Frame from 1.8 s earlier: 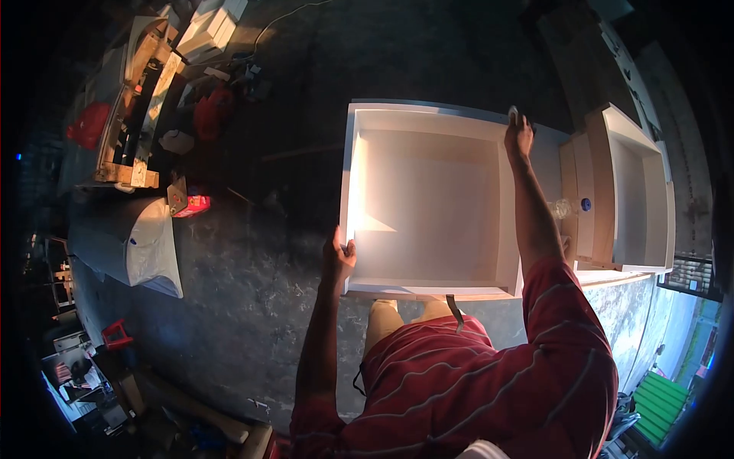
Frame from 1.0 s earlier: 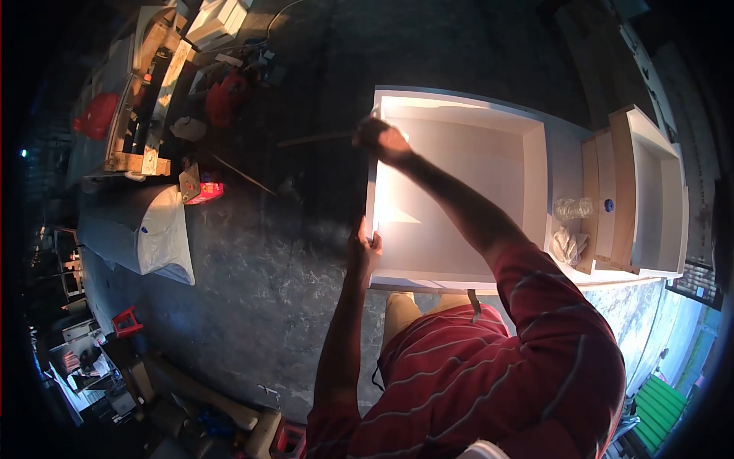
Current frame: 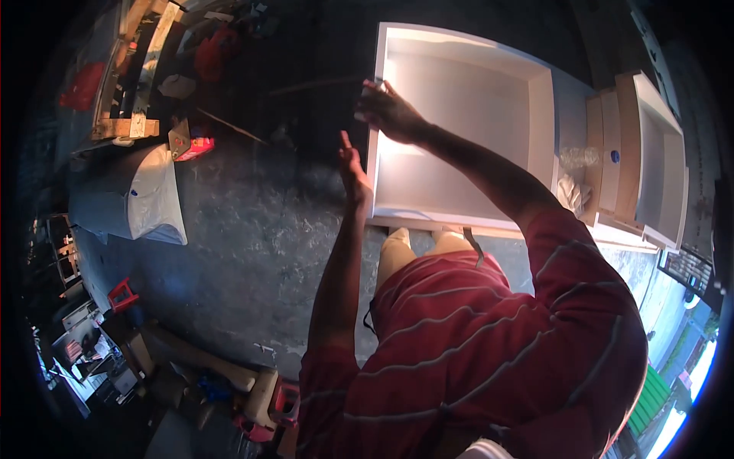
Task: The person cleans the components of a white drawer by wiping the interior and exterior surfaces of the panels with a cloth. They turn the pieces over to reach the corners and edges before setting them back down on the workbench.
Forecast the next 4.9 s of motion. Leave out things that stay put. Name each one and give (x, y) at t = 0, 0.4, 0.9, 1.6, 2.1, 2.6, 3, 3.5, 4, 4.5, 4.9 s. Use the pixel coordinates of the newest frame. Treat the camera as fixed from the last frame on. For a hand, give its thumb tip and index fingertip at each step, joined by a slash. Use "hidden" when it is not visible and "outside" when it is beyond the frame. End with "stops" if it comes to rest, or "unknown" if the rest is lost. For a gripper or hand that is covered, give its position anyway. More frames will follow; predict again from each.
small white wiping cloth: (370, 101) (394, 203) (387, 194) (418, 196) (526, 217) (506, 214) (499, 235) (501, 225) (481, 219) (484, 221) (492, 223)
left hand: (344, 151)/(339, 136) (322, 169)/(340, 155) (382, 162)/(377, 152) (375, 160)/(346, 156) (371, 161)/(353, 155) (369, 158)/(342, 156) (372, 161)/(343, 156) (371, 162)/(337, 159) (380, 162)/(350, 158) stops
right hand: (366, 121)/(356, 116) (382, 232)/(362, 222) (394, 184)/(389, 181) (405, 209)/(392, 195) (510, 222)/(518, 203) (495, 223)/(501, 206) (497, 240)/(507, 226) (488, 232)/(498, 218) (475, 222)/(486, 216) (486, 225)/(493, 218) (491, 227)/(497, 220)

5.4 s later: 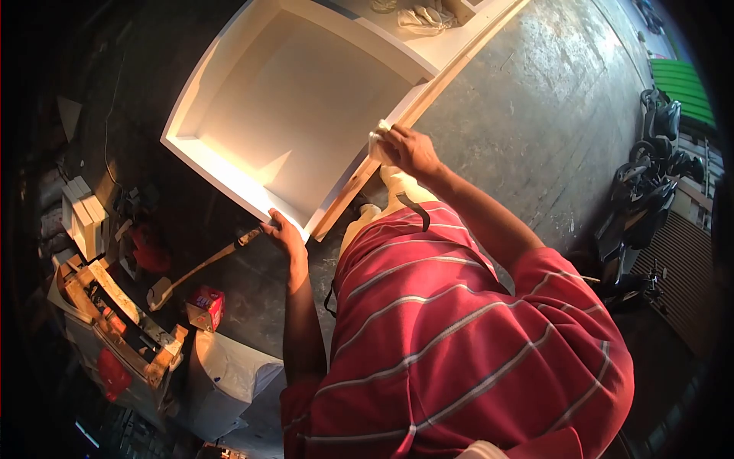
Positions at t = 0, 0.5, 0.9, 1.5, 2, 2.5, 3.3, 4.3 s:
small white wiping cloth: (378, 138) (409, 102) (411, 99) (397, 110) (400, 109) (421, 89) (416, 92) (361, 18)
right hand: (388, 133)/(385, 122) (407, 105)/(409, 101) (411, 96)/(411, 95) (398, 118)/(394, 105) (408, 112)/(403, 102) (424, 88)/(420, 80) (423, 82)/(421, 74) (356, 22)/(357, 15)

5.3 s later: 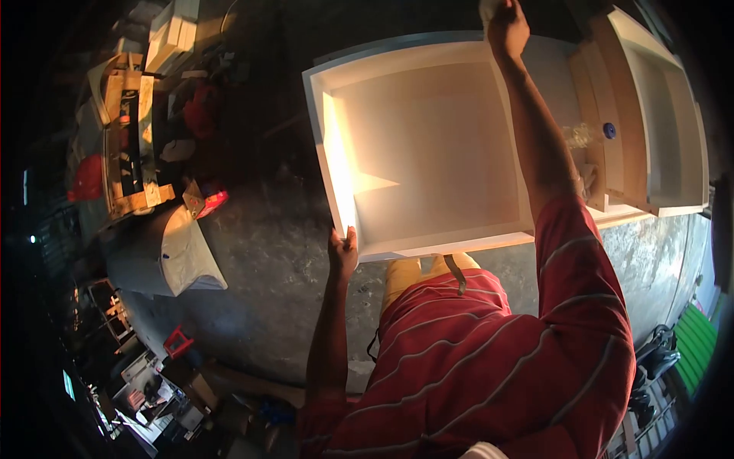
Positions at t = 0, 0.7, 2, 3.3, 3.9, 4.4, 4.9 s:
white drawer: (422, 155) (422, 150) (433, 168) (425, 162) (426, 160) stops
small white wiping cloth: (491, 11) (350, 53) (352, 189) (388, 239) (427, 232) (460, 240) (468, 245)
left hand: (352, 223)/(342, 219) (353, 224)/(342, 215) (341, 219)/(338, 206) (342, 200)/(338, 187) (338, 200)/(336, 187) stops
right hand: (500, 9)/outside (352, 51)/(358, 38) (354, 195)/(355, 194) (387, 243)/(391, 235) (416, 242)/(423, 228) (461, 245)/(468, 240) (471, 249)/(477, 240)

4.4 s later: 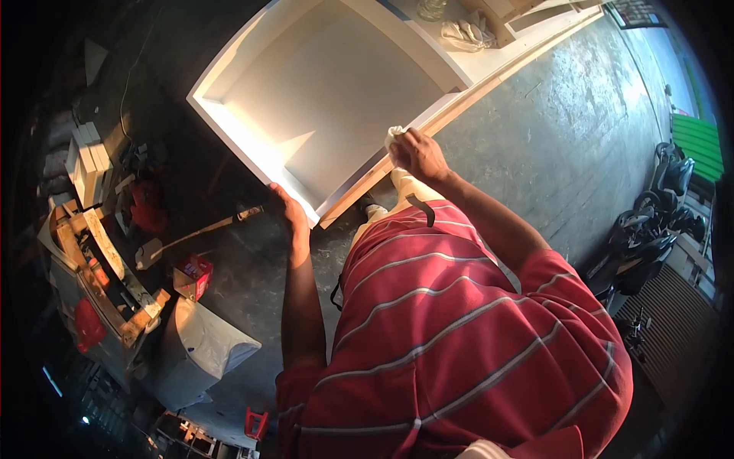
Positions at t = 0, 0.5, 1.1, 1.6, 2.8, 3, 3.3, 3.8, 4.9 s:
white drawer: (326, 99) (332, 94) (332, 91) (330, 91) (330, 91) (330, 91) (331, 84) (322, 79) (311, 83)
small white wiping cloth: (395, 138) (405, 137) (447, 106) (443, 109) (452, 97) (455, 96) (435, 44) outside (271, 186)
left hand: (271, 182)/(270, 177) (269, 181)/(270, 178) (270, 181)/(268, 178) (269, 182)/(270, 177) (271, 183)/(268, 181) (271, 184)/(264, 183) (275, 182)/(271, 184) (287, 182)/(286, 185) (310, 169)/(300, 164)
right hand: (398, 141)/(401, 133) (411, 139)/(410, 127) (443, 112)/(445, 102) (447, 115)/(446, 103) (448, 107)/(446, 96) (457, 101)/(456, 88) (431, 47)/(437, 40) outside (281, 201)/(272, 203)

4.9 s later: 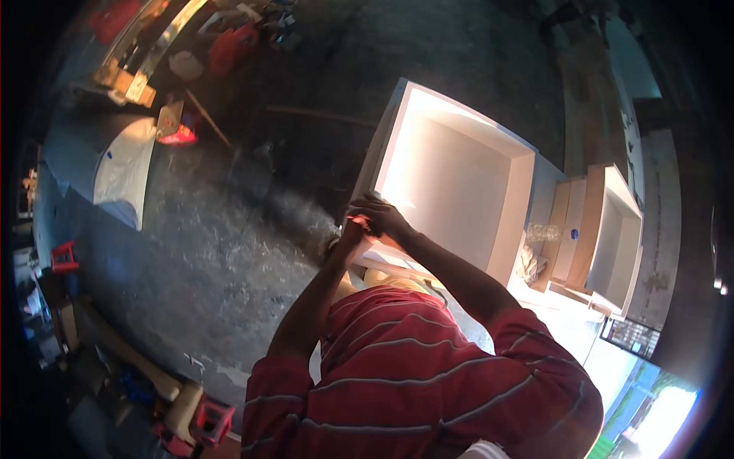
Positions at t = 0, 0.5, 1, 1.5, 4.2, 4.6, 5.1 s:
small white wiping cloth: (369, 200) (451, 353) hidden hidden (390, 137) (393, 122) (390, 125)
left hand: (373, 215)/(373, 204) (369, 208)/(359, 190) (286, 240)/(286, 238) (287, 266)/(287, 266) (371, 200)/(362, 180) stops
right hand: (360, 215)/(353, 208) (440, 336)/(446, 352) (413, 344)/(408, 350) (417, 332)/(413, 336) (389, 148)/(388, 140) (400, 121)/(398, 117) (395, 122)/(394, 118)

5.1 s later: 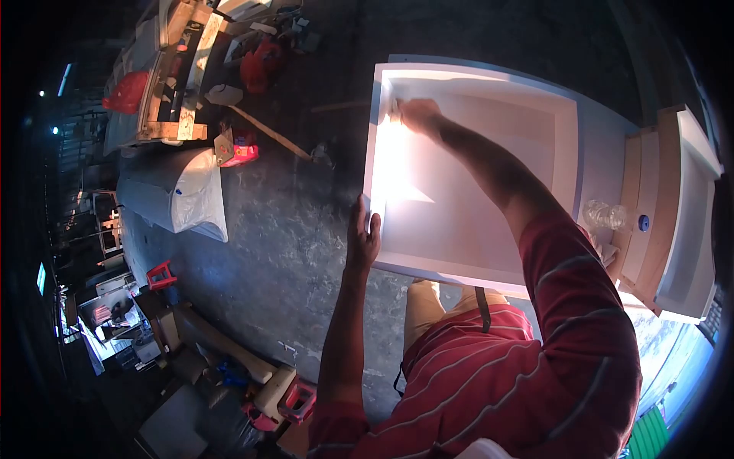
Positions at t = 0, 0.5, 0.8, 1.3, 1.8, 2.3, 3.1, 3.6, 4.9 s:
white drawer: (473, 181) (474, 178) (473, 176) (475, 177) (477, 184) (517, 158) (537, 201) (514, 212) (536, 224)
small white wiping cloth: (395, 112) (396, 113) (392, 200) (422, 213) (382, 185) (594, 245) (693, 238) (653, 77) (361, 360)
left hand: (375, 210)/(361, 192) (375, 209)/(360, 190) (375, 209)/(360, 190) (382, 220)/(374, 223) (383, 216)/(379, 205) (355, 305)/(335, 236) (401, 299)/(394, 254) (376, 289)/(381, 260) (391, 321)/(408, 287)
right hand: (398, 109)/(399, 103) (403, 116)/(398, 103) (400, 201)/(390, 183) (435, 197)/(430, 207) (365, 167)/(374, 171) (590, 198)/(587, 217) unknown

